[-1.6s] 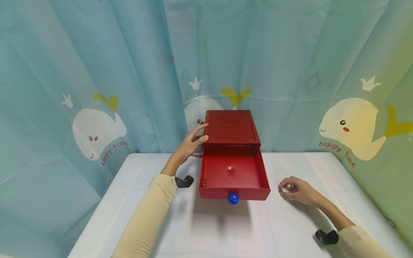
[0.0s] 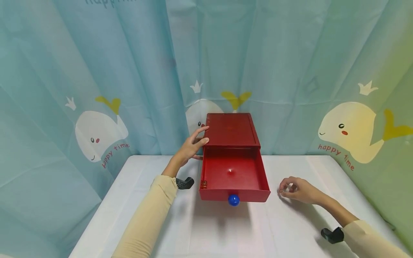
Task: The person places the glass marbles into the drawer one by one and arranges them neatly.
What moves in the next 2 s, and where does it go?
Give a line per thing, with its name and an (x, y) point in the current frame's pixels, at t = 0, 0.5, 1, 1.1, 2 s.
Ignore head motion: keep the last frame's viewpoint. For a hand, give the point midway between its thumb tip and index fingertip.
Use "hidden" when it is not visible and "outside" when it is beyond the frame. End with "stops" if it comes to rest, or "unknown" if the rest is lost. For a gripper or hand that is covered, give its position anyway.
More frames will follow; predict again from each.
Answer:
small amber glass marble: (281, 192) (283, 177) (288, 158) (290, 155) (275, 138)
right hand: (282, 194) (284, 181) (289, 162) (290, 159) (277, 142)

